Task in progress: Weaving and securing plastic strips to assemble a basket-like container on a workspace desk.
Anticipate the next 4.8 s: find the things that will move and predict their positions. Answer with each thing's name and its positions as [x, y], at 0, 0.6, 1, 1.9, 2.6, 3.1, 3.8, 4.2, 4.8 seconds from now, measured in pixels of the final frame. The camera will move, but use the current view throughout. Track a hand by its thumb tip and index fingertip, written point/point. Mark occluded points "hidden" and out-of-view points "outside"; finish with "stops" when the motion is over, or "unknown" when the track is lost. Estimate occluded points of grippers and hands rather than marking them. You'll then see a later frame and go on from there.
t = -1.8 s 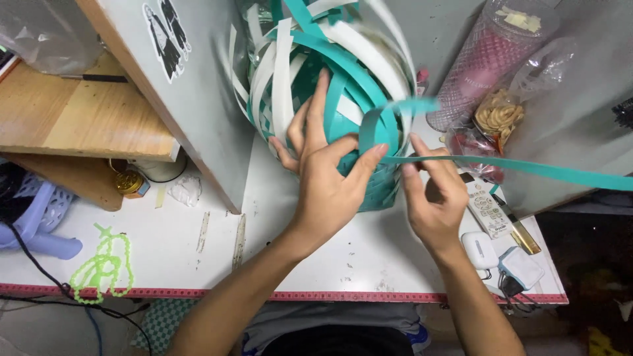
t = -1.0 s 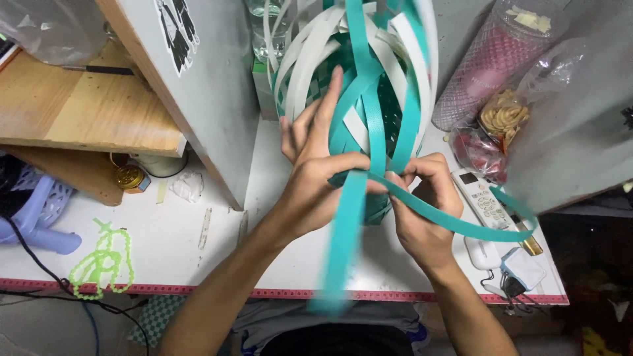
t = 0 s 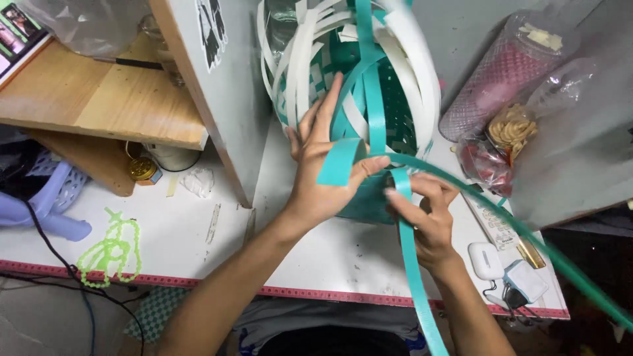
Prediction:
teal and white woven basket: [358, 117] [363, 117] [364, 119] [370, 124] [361, 123] [362, 123] stops
long teal plastic strip: [430, 169] [442, 162] [434, 143] [422, 189] [417, 169] [417, 169] [421, 160] [418, 165] [412, 164]
left hand: [390, 161]/[357, 95] [402, 168]/[370, 179] [386, 158]/[363, 175] [381, 174]/[357, 168] [366, 151]/[335, 161] [365, 161]/[335, 170] [382, 172]/[366, 176] [373, 165]/[343, 180] [364, 174]/[364, 177]
right hand: [391, 204]/[389, 194] [429, 180]/[414, 182] [417, 166]/[430, 145] [381, 184]/[387, 181] [385, 182]/[393, 164] [393, 162]/[404, 134] [393, 162]/[399, 160] [378, 180]/[401, 168] [389, 173]/[396, 179]

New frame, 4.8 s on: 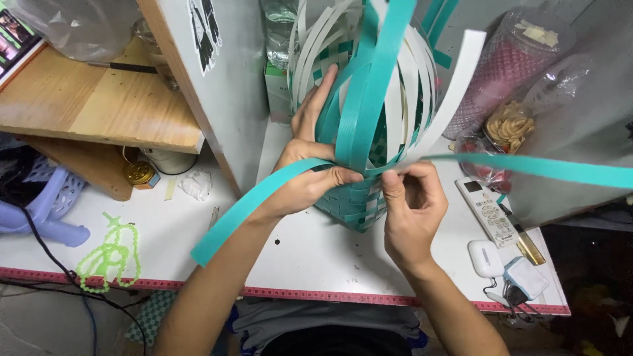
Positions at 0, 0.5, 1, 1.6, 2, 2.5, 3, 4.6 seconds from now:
teal and white woven basket: [364, 124] [363, 124] [365, 123] [366, 121] [367, 121] [366, 121] [360, 121] [391, 126]
long teal plastic strip: [410, 162] [410, 181] [408, 173] [409, 158] [410, 156] [406, 150] [401, 144] [421, 178]
left hand: [363, 172]/[363, 175] [362, 170]/[352, 179] [366, 175]/[355, 183] [367, 159]/[332, 174] [374, 161]/[363, 169] [371, 160]/[358, 172] [366, 144]/[358, 150] [255, 182]/[363, 194]
right hand: [388, 171]/[395, 177] [374, 180]/[382, 186] [407, 165]/[401, 172] [386, 173]/[382, 168] [398, 168]/[396, 144] [397, 157]/[411, 121] [385, 182]/[394, 179] [417, 177]/[413, 190]

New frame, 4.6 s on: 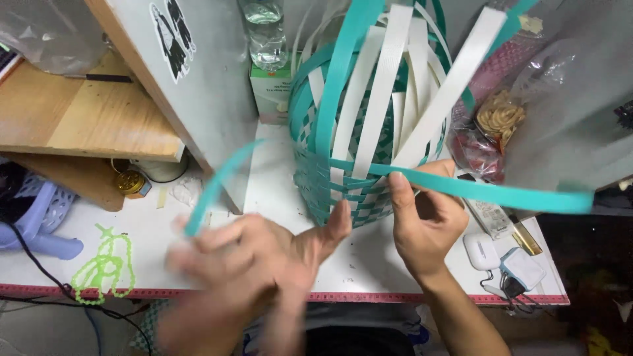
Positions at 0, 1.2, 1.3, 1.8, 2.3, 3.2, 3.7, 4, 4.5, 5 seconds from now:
teal and white woven basket: [368, 124] [377, 108] [378, 108] [373, 116] [370, 116] [376, 119] stops
long teal plastic strip: [401, 174] [398, 150] [396, 154] [394, 150] [394, 167] [405, 163] [403, 164] [403, 162] [398, 156] [397, 159]
left hand: [233, 188]/[341, 193] [368, 154]/[356, 168] [371, 157]/[356, 168] [367, 155]/[356, 166] [372, 164]/[362, 177] [361, 165]/[365, 169] [362, 160]/[359, 167] [367, 160]/[358, 163] [378, 156]/[347, 167] [379, 156]/[345, 171]
right hand: [396, 173]/[394, 186] [371, 174]/[372, 186] [375, 173]/[374, 190] [389, 169]/[391, 171] [390, 191]/[396, 190] [402, 172]/[407, 171] [398, 169]/[404, 175] [397, 170]/[399, 168] [399, 171]/[398, 157] [398, 170]/[404, 175]

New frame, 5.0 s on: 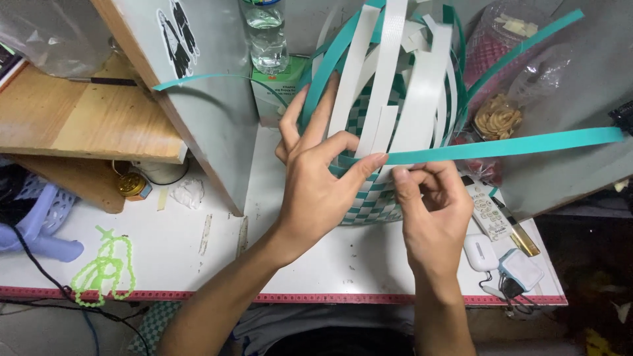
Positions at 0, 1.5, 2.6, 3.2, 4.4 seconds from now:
teal and white woven basket: [381, 119] [382, 121] [385, 120] [395, 121] [367, 116]
long teal plastic strip: [401, 158] [408, 162] [406, 167] [415, 161] [399, 166]
left hand: [383, 155]/[350, 170] [373, 170]/[350, 175] [409, 194]/[416, 181] [400, 141]/[372, 168] [368, 144]/[365, 167]
right hand: [401, 169]/[407, 175] [410, 172]/[413, 168] [404, 184]/[400, 184] [388, 189]/[385, 182] [384, 190]/[391, 185]

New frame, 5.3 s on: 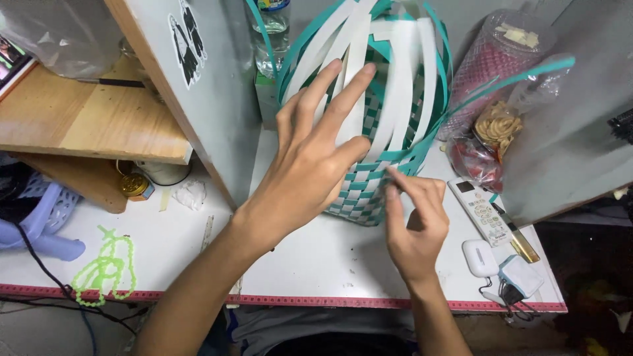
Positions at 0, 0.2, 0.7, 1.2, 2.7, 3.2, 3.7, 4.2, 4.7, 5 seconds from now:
teal and white woven basket: [361, 117] [364, 117] [365, 120] [376, 127] [375, 129] [360, 124] stops
long teal plastic strip: [391, 156] [395, 157] [397, 152] [402, 155] [390, 143] [392, 150] [378, 165] [387, 159] stops
left hand: [348, 138]/[350, 159] [368, 142]/[358, 154] [360, 151]/[355, 150] [361, 142]/[365, 110] [378, 138]/[355, 141] [366, 149]/[359, 158] [362, 159]/[352, 155] [344, 151]/[345, 150] [370, 147]/[377, 136] [376, 132]/[365, 151]
right hand: [391, 188]/[391, 169] [407, 181]/[412, 163] [437, 162]/[432, 147] [444, 158]/[445, 177] [384, 159]/[381, 162] [378, 171]/[380, 174] [386, 175]/[377, 172] [396, 171]/[416, 160] [383, 166]/[398, 156] [387, 167]/[400, 152]

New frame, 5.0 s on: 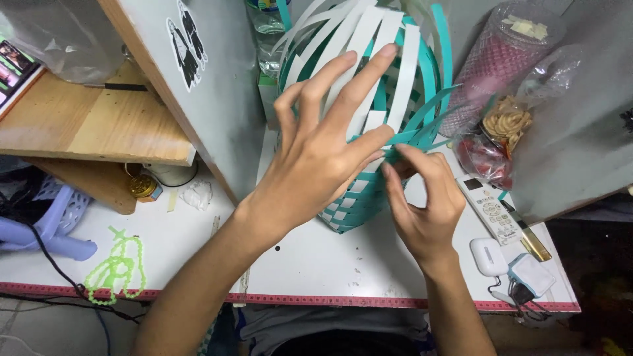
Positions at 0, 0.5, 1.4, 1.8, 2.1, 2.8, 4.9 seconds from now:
teal and white woven basket: [360, 121] [357, 121] [348, 118] [349, 121] [346, 123] [337, 124] [342, 128]
long teal plastic strip: [392, 153] [392, 150] [401, 151] [404, 148] [396, 140] [366, 110] [379, 145]
left hand: [378, 127]/[366, 147] [360, 134]/[348, 151] [352, 145]/[344, 146] [351, 148]/[348, 151] [347, 149]/[341, 152] [349, 127]/[340, 134] [351, 145]/[347, 158]
right hand: [390, 162]/[402, 148] [410, 164]/[434, 139] [488, 127]/[512, 137] [480, 85]/[492, 72] [460, 40]/[467, 43] [515, 28]/[530, 35] [480, 22]/[491, 14]

